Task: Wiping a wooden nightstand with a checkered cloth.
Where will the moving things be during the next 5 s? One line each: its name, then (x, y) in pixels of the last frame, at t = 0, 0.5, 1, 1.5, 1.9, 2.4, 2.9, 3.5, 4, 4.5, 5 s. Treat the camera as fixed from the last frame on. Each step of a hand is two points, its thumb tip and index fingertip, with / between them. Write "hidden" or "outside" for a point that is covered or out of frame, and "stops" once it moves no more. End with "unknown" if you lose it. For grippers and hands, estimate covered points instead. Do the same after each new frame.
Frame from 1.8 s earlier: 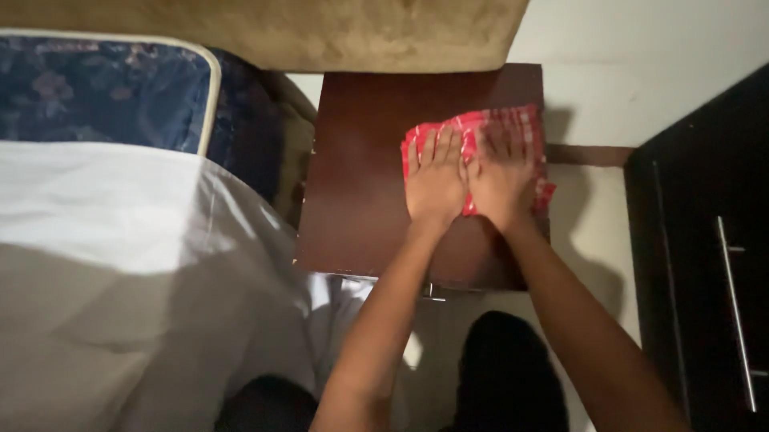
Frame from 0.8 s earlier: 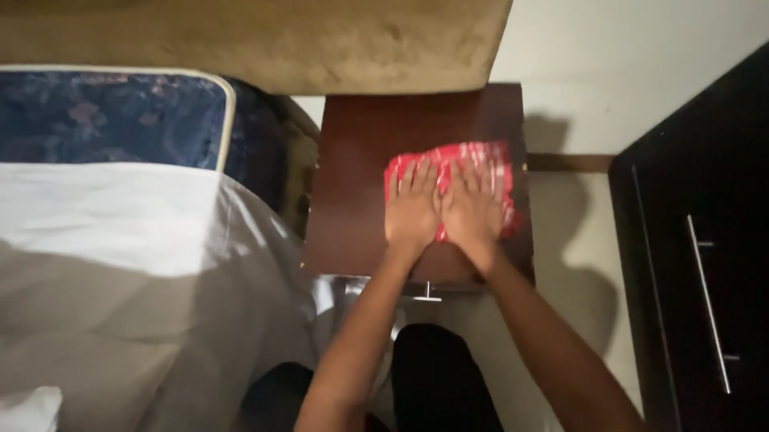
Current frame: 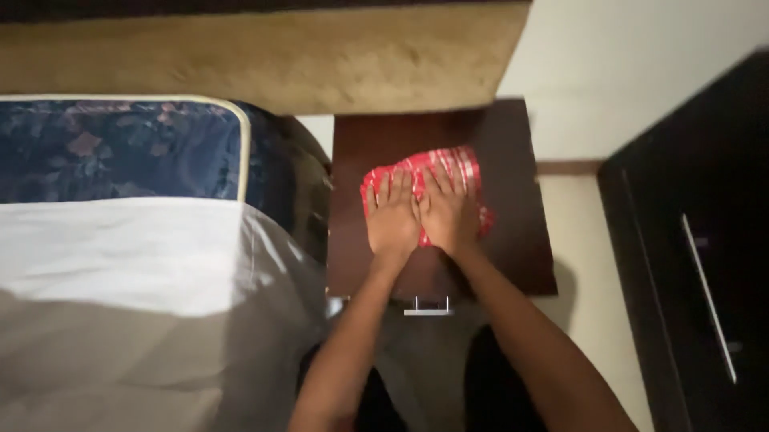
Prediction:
red and white checkered cloth: (425, 197) (423, 195) (412, 242) (406, 214) (414, 246) (406, 220) (401, 249) (412, 244) (443, 240) (480, 234) (490, 250)
left hand: (414, 198)/(406, 174) (415, 192)/(405, 167) (401, 244)/(391, 215) (393, 222)/(383, 198) (400, 246)/(390, 219) (394, 223)/(383, 197) (388, 254)/(378, 226) (400, 247)/(390, 215) (432, 240)/(423, 209) (470, 237)/(462, 206) (482, 250)/(475, 217)
right hand: (424, 196)/(426, 169) (418, 193)/(425, 169) (406, 243)/(415, 208) (401, 212)/(402, 184) (411, 246)/(416, 214) (403, 215)/(406, 190) (398, 248)/(399, 217) (409, 244)/(412, 212) (440, 238)/(445, 208) (479, 233)/(484, 202) (493, 248)/(498, 219)

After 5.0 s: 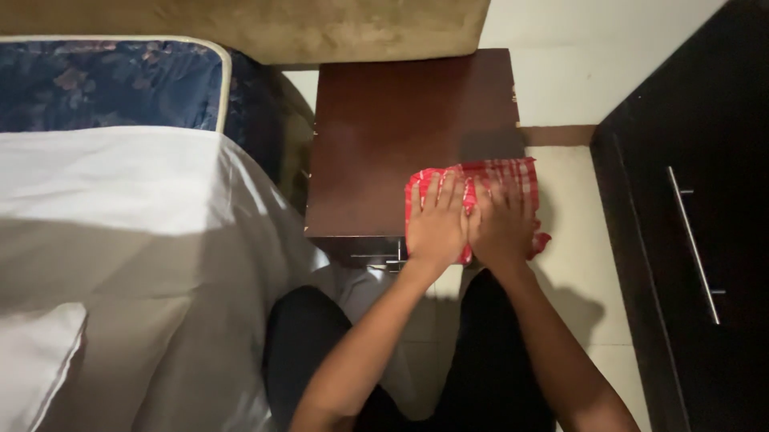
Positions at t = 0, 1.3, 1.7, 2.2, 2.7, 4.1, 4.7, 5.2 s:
red and white checkered cloth: (473, 211) (482, 116) (490, 97) (463, 162) (425, 215) (426, 141) (388, 197) (365, 126)
left hand: (465, 211)/(459, 180) (473, 112)/(468, 88) (479, 93)/(475, 71) (452, 156)/(445, 129) (411, 213)/(403, 182) (414, 133)/(410, 107) (376, 201)/(366, 171) (356, 125)/(342, 101)
right hand: (476, 209)/(481, 180) (480, 105)/(489, 82) (489, 88)/(498, 70) (458, 156)/(469, 127) (420, 212)/(427, 181) (418, 126)/(433, 104) (380, 198)/(389, 164) (365, 126)/(363, 98)

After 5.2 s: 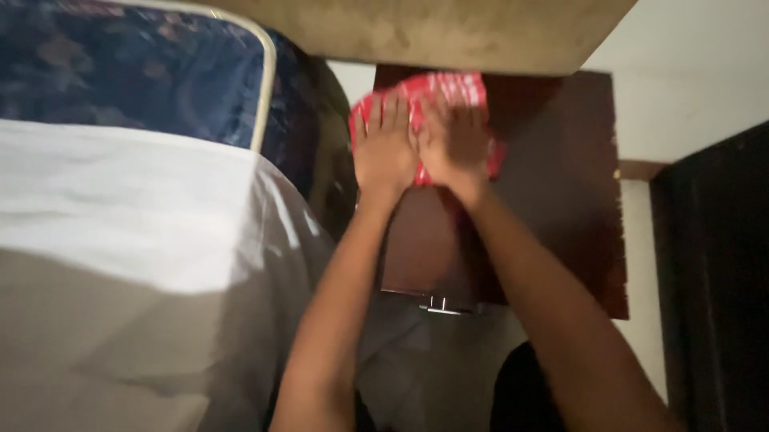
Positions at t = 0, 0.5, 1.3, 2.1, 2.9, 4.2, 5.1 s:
red and white checkered cloth: (424, 128) (429, 126) (435, 234) (444, 180) (459, 224) (459, 220) (465, 187)
left hand: (415, 128)/(401, 95) (414, 119)/(406, 89) (422, 232)/(415, 197) (438, 169)/(433, 137) (446, 219)/(440, 185) (447, 215)/(442, 183) (451, 184)/(446, 154)
right hand: (424, 128)/(425, 95) (425, 122)/(433, 94) (430, 231)/(441, 195) (446, 166)/(463, 138) (456, 217)/(468, 184) (452, 214)/(469, 183) (459, 179)/(473, 147)

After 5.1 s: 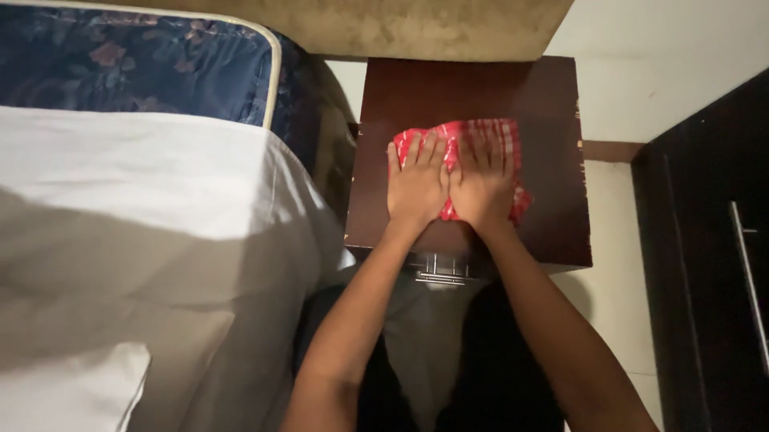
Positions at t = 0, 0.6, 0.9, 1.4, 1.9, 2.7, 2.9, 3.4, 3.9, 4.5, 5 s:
red and white checkered cloth: (459, 170) (453, 182) (427, 212) (411, 147) (415, 198) (403, 158) (403, 157) (479, 238) (508, 171) (515, 162) (517, 235)
left hand: (445, 168)/(439, 139) (440, 182)/(433, 150) (414, 212)/(406, 180) (404, 146)/(396, 117) (406, 195)/(399, 162) (391, 161)/(384, 133) (389, 157)/(381, 130) (468, 238)/(463, 201) (493, 169)/(490, 137) (499, 159)/(495, 128) (504, 232)/(501, 196)
right hand: (453, 162)/(465, 131) (451, 180)/(463, 147) (421, 211)/(431, 176) (403, 144)/(422, 115) (411, 195)/(426, 164) (399, 157)/(406, 129) (400, 156)/(405, 127) (474, 235)/(487, 203) (507, 166)/(519, 133) (513, 155)/(526, 127) (513, 231)/(529, 198)

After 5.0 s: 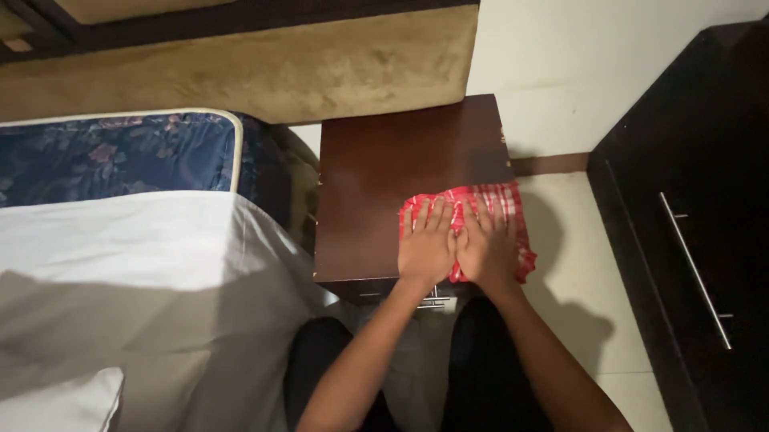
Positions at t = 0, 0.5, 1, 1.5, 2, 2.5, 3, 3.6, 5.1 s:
red and white checkered cloth: (464, 233) (466, 158) (461, 147) (418, 235) (401, 156) (393, 147) (384, 221) (367, 156) (369, 184)
left hand: (453, 232)/(447, 204) (458, 158)/(451, 135) (449, 149)/(443, 125) (407, 236)/(400, 208) (391, 154)/(386, 133) (380, 145)/(375, 125) (368, 219)/(367, 199) (357, 150)/(351, 132) (361, 183)/(353, 162)
right hand: (460, 230)/(467, 201) (463, 151)/(471, 126) (455, 145)/(464, 119) (414, 235)/(420, 203) (395, 152)/(405, 129) (390, 143)/(395, 119) (377, 221)/(386, 192) (364, 152)/(370, 129) (365, 182)/(369, 159)

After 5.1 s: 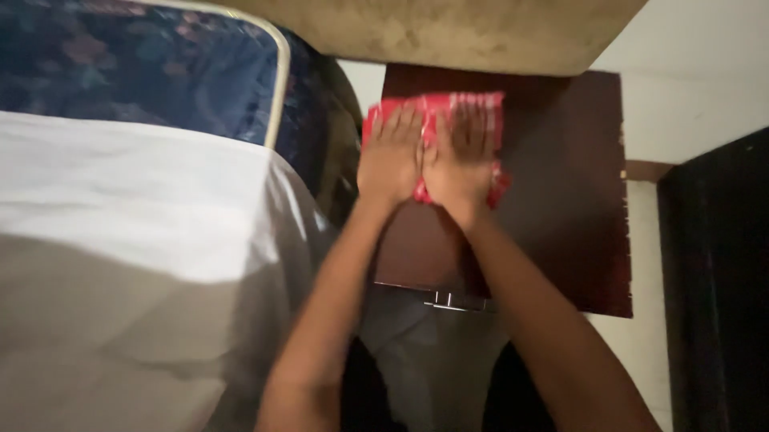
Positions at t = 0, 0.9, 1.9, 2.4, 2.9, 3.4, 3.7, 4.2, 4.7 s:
red and white checkered cloth: (434, 148) (453, 183) (491, 129) (507, 179) (526, 230) (561, 125) (563, 111) (543, 197) (503, 207)
left hand: (424, 144)/(417, 112) (448, 182)/(442, 147) (486, 119)/(484, 91) (497, 174)/(495, 141) (520, 224)/(516, 188) (565, 120)/(551, 90) (567, 108)/(555, 80) (528, 198)/(526, 163) (498, 205)/(492, 170)
right hand: (429, 144)/(442, 113) (452, 184)/(468, 149) (496, 118)/(510, 90) (509, 175)/(526, 144) (531, 220)/(556, 184) (564, 121)/(593, 86) (563, 107)/(589, 75) (541, 195)/(573, 155) (506, 201)/(535, 160)

